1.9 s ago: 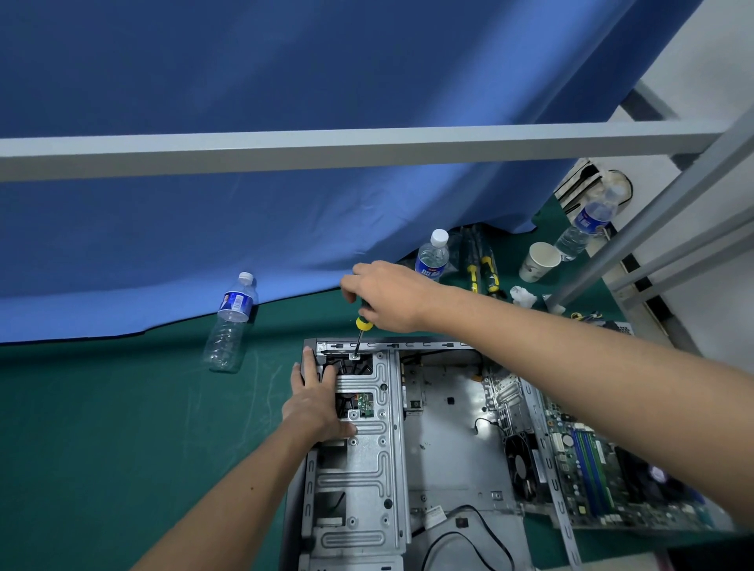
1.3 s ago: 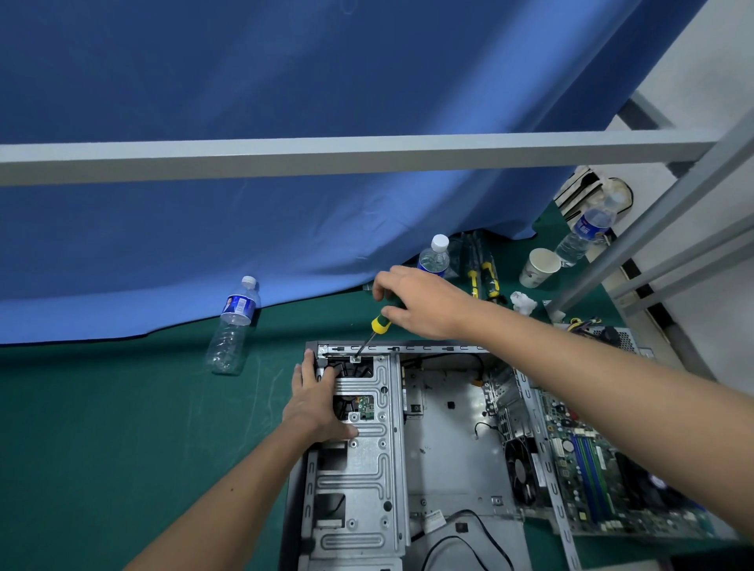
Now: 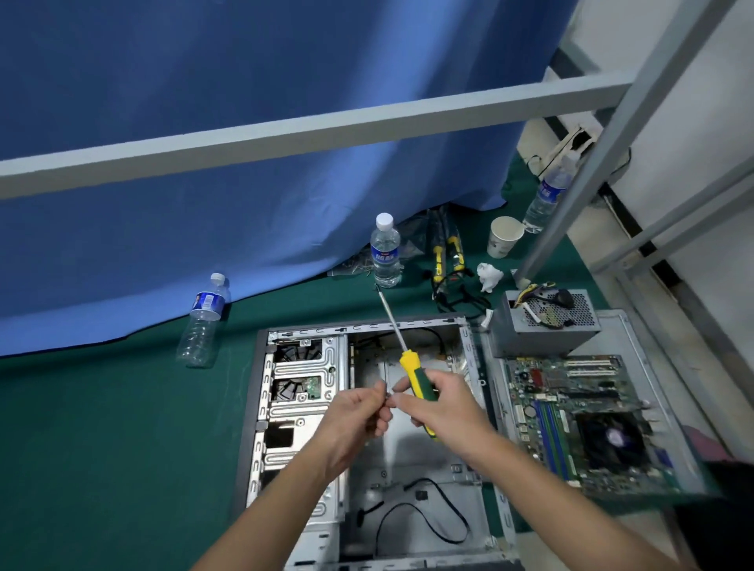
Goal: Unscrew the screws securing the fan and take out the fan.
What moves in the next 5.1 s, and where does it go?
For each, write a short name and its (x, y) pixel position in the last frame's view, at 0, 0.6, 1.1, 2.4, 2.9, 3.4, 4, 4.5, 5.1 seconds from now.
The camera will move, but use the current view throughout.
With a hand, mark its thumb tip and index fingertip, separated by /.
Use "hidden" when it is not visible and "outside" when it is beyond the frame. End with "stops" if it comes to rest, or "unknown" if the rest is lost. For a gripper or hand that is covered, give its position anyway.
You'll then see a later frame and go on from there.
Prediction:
yellow and green screwdriver: (410, 361) (536, 400) (486, 404) (368, 379) (271, 333) (277, 329) stops
black hard drive with green circuit board: (302, 387) (302, 387) (302, 387) (302, 387) (302, 387) (355, 365) (359, 365) (373, 365) (395, 366)
left hand: (383, 380)/(393, 412) (386, 412)/(351, 368) (366, 426)/(339, 379) (381, 423)/(376, 423) (279, 360)/(271, 358) (278, 360)/(269, 356) (277, 361)/(268, 357) (277, 359)/(267, 358) (291, 355)/(277, 363)
right hand: (392, 397)/(398, 394) (521, 415)/(528, 431) (496, 426)/(487, 432) (395, 395)/(388, 389) (352, 343)/(358, 339) (370, 339)/(377, 338) (358, 340)/(390, 337) (382, 340)/(399, 337) (424, 337)/(450, 336)

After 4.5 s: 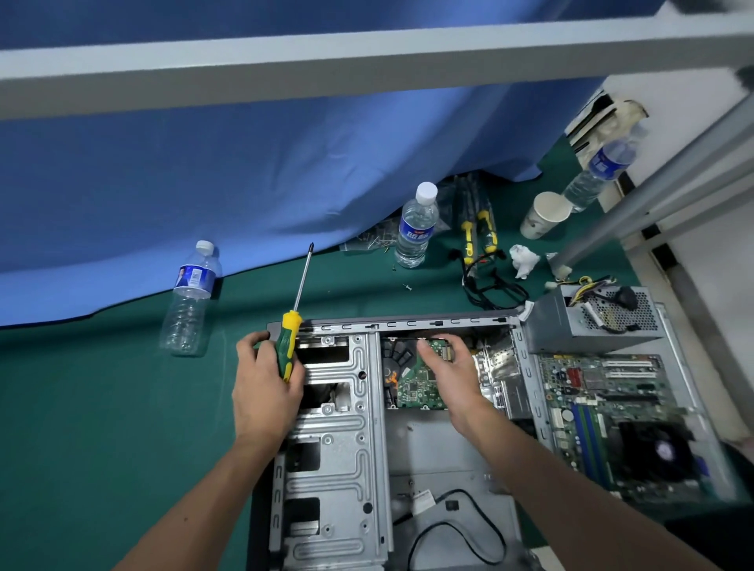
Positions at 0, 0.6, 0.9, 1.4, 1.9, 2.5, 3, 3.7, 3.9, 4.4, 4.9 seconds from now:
yellow and green screwdriver: (291, 321) (298, 324) (347, 336) (313, 339) (421, 346) (515, 381) (537, 373) (532, 371) (534, 370) (536, 369) (584, 407)
black hard drive with green circuit board: (416, 374) (454, 382) (440, 404) (394, 415) (504, 426) (618, 370) (581, 379) (590, 383) (620, 378) stops
left hand: (293, 360)/(282, 360) (316, 360)/(297, 369) (389, 397)/(368, 396) (371, 410)/(358, 396) (502, 437)/(443, 401) (557, 430)/(534, 441) (557, 411)/(555, 418) (550, 412)/(549, 416) (551, 411)/(551, 416) (557, 412)/(548, 417) (554, 430)/(527, 388)
right hand: (421, 340)/(436, 333) (486, 347)/(506, 341) (463, 359)/(470, 349) (397, 495)/(388, 345) (504, 422)/(471, 376) (616, 429)/(607, 316) (592, 421)/(581, 338) (604, 420)/(593, 346) (608, 407)/(601, 353) (596, 391)/(576, 375) (595, 421)/(607, 434)

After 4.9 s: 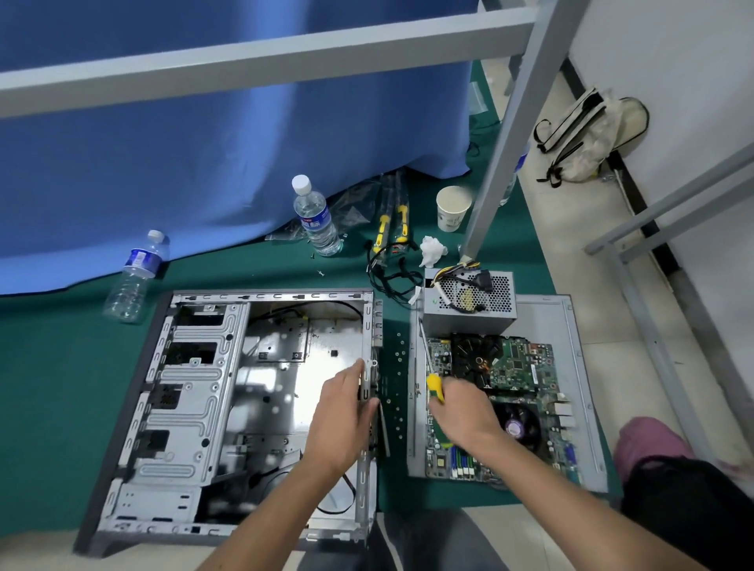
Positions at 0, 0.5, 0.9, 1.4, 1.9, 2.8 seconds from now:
yellow and green screwdriver: (434, 381) (446, 398) stops
open metal computer case: (245, 410) (245, 410) (245, 410) (252, 410) (257, 390) (240, 399)
left hand: (372, 392)/(360, 355) (377, 391)/(359, 356) (375, 394)/(361, 355) (188, 417)/(171, 376) (141, 403)/(138, 375) (134, 446)/(130, 409)
right hand: (435, 393)/(442, 405) (443, 408)/(453, 405) (381, 393)/(386, 367) (342, 423)/(368, 372) (352, 410)/(363, 360) (336, 460)/(364, 418)

